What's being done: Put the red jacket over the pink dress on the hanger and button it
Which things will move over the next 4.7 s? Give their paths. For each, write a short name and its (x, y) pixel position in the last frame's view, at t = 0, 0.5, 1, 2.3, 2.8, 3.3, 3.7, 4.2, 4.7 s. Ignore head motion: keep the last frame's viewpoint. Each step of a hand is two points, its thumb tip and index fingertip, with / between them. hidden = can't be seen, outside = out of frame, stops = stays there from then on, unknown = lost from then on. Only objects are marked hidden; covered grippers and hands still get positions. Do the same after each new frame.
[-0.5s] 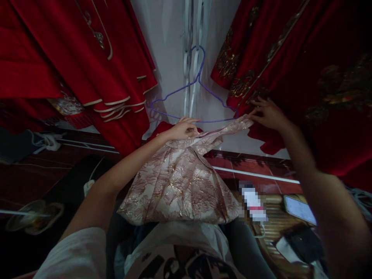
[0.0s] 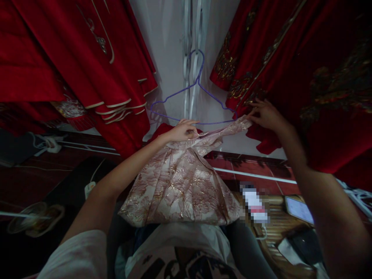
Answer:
small red jacket: (163, 130) (163, 130) (163, 130) (154, 140) (166, 119) (164, 121) (164, 120) (192, 113) (195, 115)
left hand: (197, 136)/(197, 136) (204, 132)/(204, 135) (150, 113)/(151, 117) (159, 127)/(160, 127) (178, 87)/(174, 91) (172, 98)/(168, 103) (171, 97)/(167, 103) (172, 102)/(169, 103) (178, 108)/(175, 107)
right hand: (249, 118)/(248, 118) (232, 100)/(230, 98) (231, 99)/(229, 100) (229, 103)/(228, 104) (230, 102)/(229, 106) (206, 108)/(210, 110) (197, 122)/(200, 124) (225, 103)/(224, 98) (248, 109)/(248, 101)

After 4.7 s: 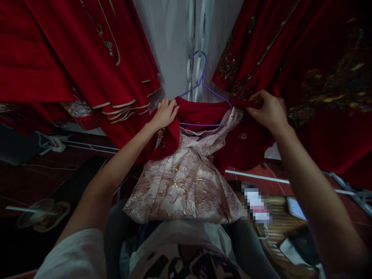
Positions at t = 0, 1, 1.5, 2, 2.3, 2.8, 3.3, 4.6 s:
small red jacket: (198, 115) (198, 113) (193, 117) (191, 118) (191, 119) (191, 119) (192, 119) (192, 124)
left hand: (181, 109)/(178, 108) (168, 114)/(166, 109) (190, 127)/(192, 123) (187, 132)/(185, 127) (187, 132)/(186, 127) (190, 130)/(190, 128) (193, 130)/(193, 129) (172, 134)/(171, 134)
right hand: (248, 109)/(249, 101) (234, 109)/(238, 109) (193, 117)/(195, 119) (191, 128)/(192, 123) (192, 126)/(191, 122) (194, 125)/(192, 120) (192, 127)/(192, 121) (182, 140)/(183, 135)

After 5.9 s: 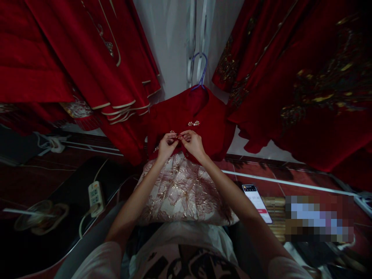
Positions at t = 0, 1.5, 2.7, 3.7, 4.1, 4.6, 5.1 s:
left hand: (178, 141)/(176, 135) (170, 152)/(167, 150) (173, 152)/(169, 147) (174, 151)/(171, 151) (177, 157)/(177, 155) (183, 150)/(183, 152) (174, 135)/(176, 135)
right hand: (183, 138)/(181, 135) (184, 159)/(184, 157) (177, 152)/(179, 149) (178, 159)/(178, 151) (181, 155)/(183, 149) (188, 151)/(192, 153) (186, 151)/(190, 152)

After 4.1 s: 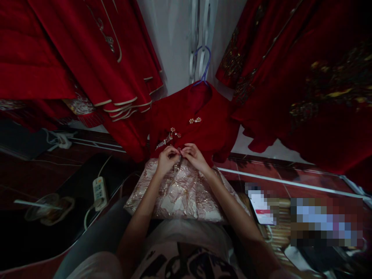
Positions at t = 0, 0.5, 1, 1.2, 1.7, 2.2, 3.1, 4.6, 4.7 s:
pink brocade dress: (181, 187) (181, 187) (181, 187) (181, 187) (181, 187) (181, 187) (181, 187) (190, 178) (191, 178)
small red jacket: (192, 126) (192, 125) (193, 125) (193, 125) (194, 125) (195, 128) (201, 112) (159, 137) (159, 137)
left hand: (178, 155)/(178, 153) (183, 148)/(184, 150) (175, 132)/(177, 133) (177, 132)/(177, 132) (175, 127)/(181, 130) (199, 122)/(198, 121) (171, 114)/(169, 97) (165, 122)/(161, 127) (174, 126)/(171, 130)
right hand: (181, 153)/(184, 147) (189, 150)/(192, 151) (187, 149)/(191, 150) (188, 148)/(192, 150) (188, 149)/(192, 150) (192, 147)/(195, 148) (192, 113)/(211, 112) (238, 132)/(242, 135) (233, 137)/(235, 140)

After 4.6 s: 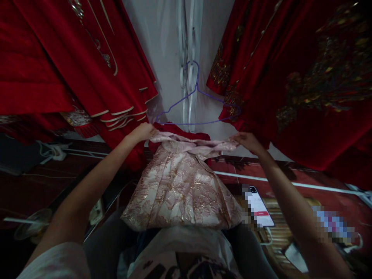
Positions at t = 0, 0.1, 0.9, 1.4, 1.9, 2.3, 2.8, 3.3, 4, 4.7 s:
small red jacket: (183, 131) (183, 131) (183, 131) (183, 131) (183, 131) (183, 131) (183, 131) (155, 140) (164, 129) (157, 126)
left hand: (160, 129)/(157, 134) (169, 132)/(166, 136) (199, 135)/(198, 137) (204, 136)/(204, 140) (149, 120)/(151, 121) (153, 122)/(154, 125) (161, 105)/(166, 110) (158, 129)/(157, 129) (175, 110)/(172, 113) (162, 111)/(160, 117)
right hand: (230, 135)/(234, 138) (224, 140)/(228, 143) (250, 118)/(247, 119) (229, 101)/(226, 101) (228, 101)/(227, 98) (227, 101)/(226, 99) (224, 104)/(224, 102) (223, 104)/(224, 103) (225, 100)/(226, 106) (200, 128)/(196, 121)

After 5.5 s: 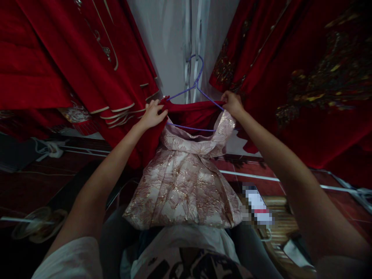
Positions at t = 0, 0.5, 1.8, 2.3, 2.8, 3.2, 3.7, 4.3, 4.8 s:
small red jacket: (192, 115) (196, 119) (193, 123) (192, 123) (193, 123) (193, 122) (193, 122) (193, 128) (195, 128)
left hand: (168, 111)/(166, 115) (174, 115)/(171, 118) (189, 139)/(181, 135) (188, 138)/(187, 134) (192, 135)/(192, 137) (192, 135)/(190, 136) (192, 133)/(194, 134) (199, 157)/(197, 155) (185, 137)/(186, 135)
right hand: (225, 106)/(223, 101) (243, 118)/(245, 114) (194, 135)/(195, 128) (194, 132)/(194, 126) (193, 129)/(192, 125) (192, 131)/(192, 124) (193, 134)/(192, 122) (208, 134)/(212, 127) (205, 135)/(206, 131)

